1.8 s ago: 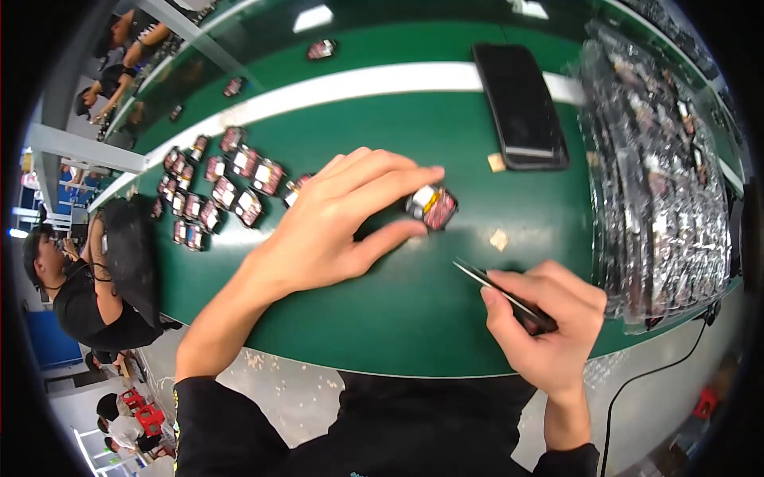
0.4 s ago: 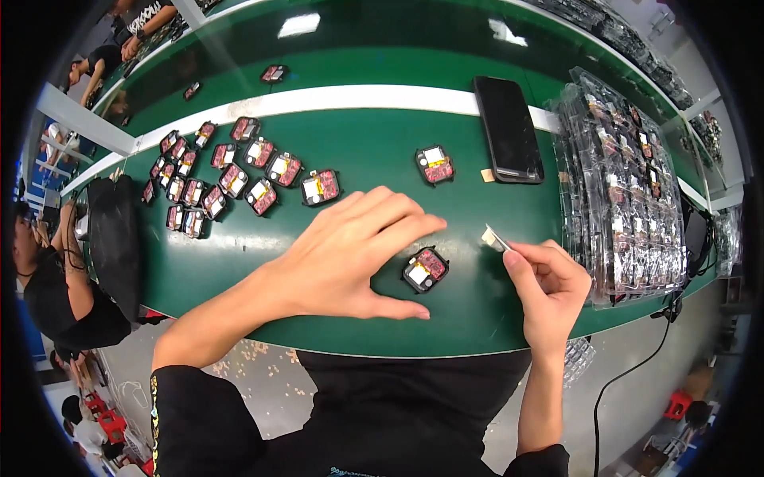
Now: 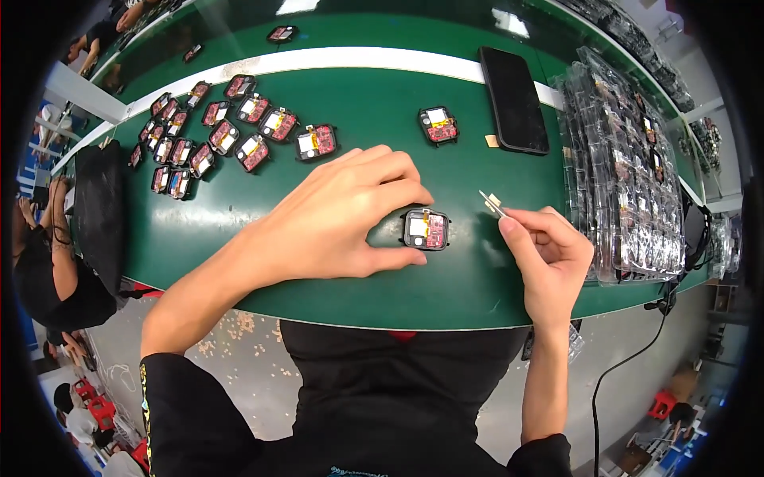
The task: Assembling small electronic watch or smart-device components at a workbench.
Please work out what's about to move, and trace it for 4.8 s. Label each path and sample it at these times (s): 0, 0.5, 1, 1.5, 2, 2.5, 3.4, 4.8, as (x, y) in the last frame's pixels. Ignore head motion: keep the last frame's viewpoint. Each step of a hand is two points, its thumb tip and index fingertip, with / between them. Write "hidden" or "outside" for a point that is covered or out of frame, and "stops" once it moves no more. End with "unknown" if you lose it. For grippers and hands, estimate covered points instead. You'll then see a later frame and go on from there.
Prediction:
metal tweezers: (500, 212) (496, 214) (491, 243) (484, 242) (471, 233) (485, 250) (474, 250) (454, 227)
black watch module with red circuit board: (425, 230) (438, 229) (436, 231) (430, 233) (429, 231) (420, 242) (417, 249) (620, 120)
left hand: (408, 253)/(426, 205) (419, 253)/(441, 211) (411, 263)/(436, 205) (411, 268)/(433, 202) (413, 264)/(429, 202) (405, 273)/(421, 210) (405, 274)/(422, 218) (652, 143)/(658, 125)
right hand: (505, 223)/(504, 212) (501, 225)/(501, 213) (487, 245)/(486, 234) (482, 245)/(478, 230) (480, 243)/(477, 222) (480, 256)/(476, 238) (476, 255)/(470, 236) (454, 237)/(456, 222)

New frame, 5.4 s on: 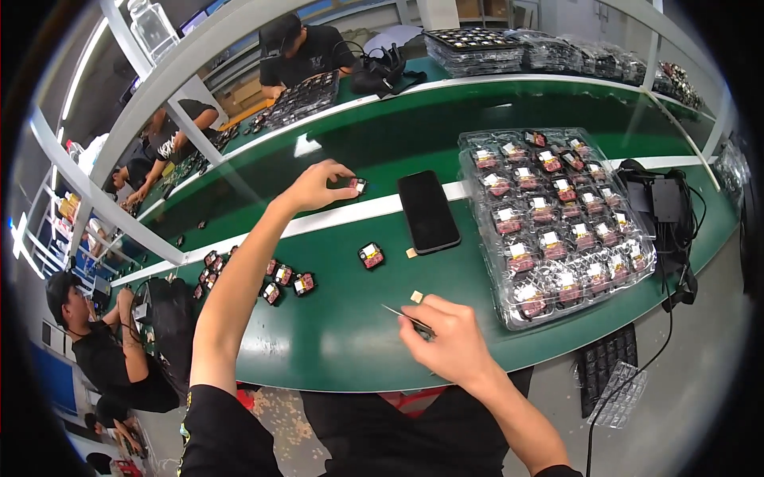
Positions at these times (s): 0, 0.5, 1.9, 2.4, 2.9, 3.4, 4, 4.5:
metal tweezers: (408, 320) (422, 319) (423, 325) (417, 323) (421, 328) (420, 331) (423, 331) (429, 318)
black watch module with red circuit board: (357, 185) (365, 225) (381, 322) stops
left hand: (354, 195)/(349, 177) (363, 225)/(367, 220) (373, 353)/(383, 306) (375, 347)/(380, 306) (368, 353)/(377, 309) (362, 349)/(376, 314) (361, 348)/(376, 314) (367, 346)/(380, 309)
right hand: (404, 321)/(403, 310) (412, 316)/(412, 306) (421, 329)/(416, 319) (424, 329)/(412, 312) (420, 333)/(413, 320) (419, 334)/(412, 323) (421, 334)/(411, 321) (425, 321)/(418, 307)

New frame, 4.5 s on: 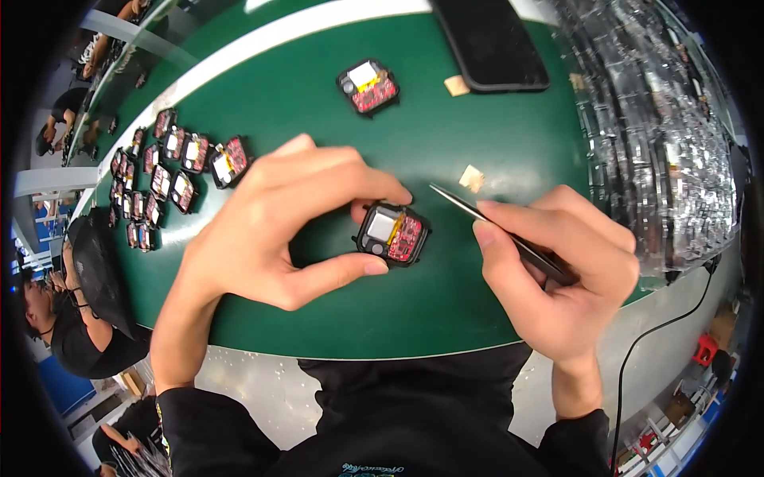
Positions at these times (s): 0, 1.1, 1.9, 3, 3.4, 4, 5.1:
metal tweezers: (501, 234) (447, 215) (470, 218) (521, 193) (505, 219) (470, 256) (471, 263)
black watch module with red circuit board: (368, 87) (368, 87) (368, 87) (367, 226) (368, 229) (385, 254) (378, 260)
black watch module with red circuit board: (393, 234) (708, 108) stops
black watch module with red circuit board: hidden hidden outside (268, 140) stops
left hand: (368, 274)/(392, 202) (703, 124)/(710, 98) outside (385, 270)/(396, 191) (350, 262)/(365, 190) (377, 307)/(387, 211) (365, 317)/(375, 217)
right hand: (487, 234)/(484, 209) (439, 221)/(442, 199) (461, 215)/(460, 195) (506, 188)/(513, 170) (489, 216)/(495, 191) (471, 260)/(463, 244) (465, 264)/(451, 243)

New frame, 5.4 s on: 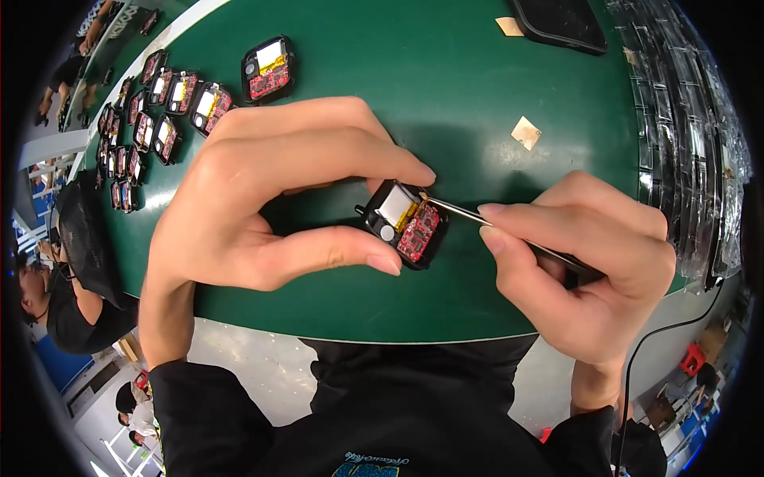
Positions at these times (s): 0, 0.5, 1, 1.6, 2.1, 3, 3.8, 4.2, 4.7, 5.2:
metal tweezers: (513, 236) (514, 237) (516, 241) (505, 235) (487, 236) (514, 199) (481, 186) (507, 193) (522, 194) (528, 193)
black watch module with red circuit board: (405, 223) (408, 226) (405, 227) (408, 229) (404, 228) (463, 103) hidden hidden hidden hidden
black watch module with red circuit board: hidden hidden hidden hidden hidden hidden hidden outside outside (189, 41)
left hand: (387, 293)/(405, 169) (383, 291)/(404, 182) (384, 293)/(404, 184) (388, 294)/(408, 181) (388, 291)/(405, 182) (445, 163)/(472, 36) unknown
right hand: (504, 235)/(494, 211) (503, 235)/(493, 211) (502, 236)/(494, 215) (502, 235)/(492, 214) (500, 237)/(488, 224) (505, 201)/(516, 182) (477, 196)/(486, 165) (493, 200)/(503, 177) (507, 191)/(515, 164) (507, 187)/(516, 161)

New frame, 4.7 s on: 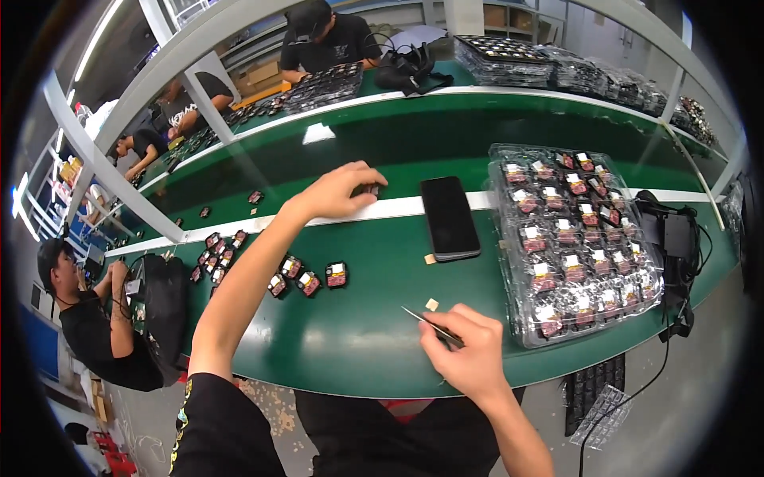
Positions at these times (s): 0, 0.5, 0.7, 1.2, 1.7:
metal tweezers: (433, 327) (437, 326) (439, 326) (441, 325) (460, 321)
black watch module with red circuit board: (366, 191) (302, 241) stops
black watch module with red circuit board: hidden (331, 183) (328, 200) (324, 250) hidden
black watch module with red circuit board: (255, 197) (255, 197) (255, 197) (270, 193) (357, 269)
left hand: (370, 198)/(380, 184) (338, 193)/(338, 173) (329, 210)/(334, 190) (276, 199)/(271, 188) (368, 295)/(381, 242)
right hand: (426, 326)/(429, 315) (428, 325)/(431, 314) (430, 326)/(433, 315) (432, 324)/(434, 313) (451, 316)/(452, 304)

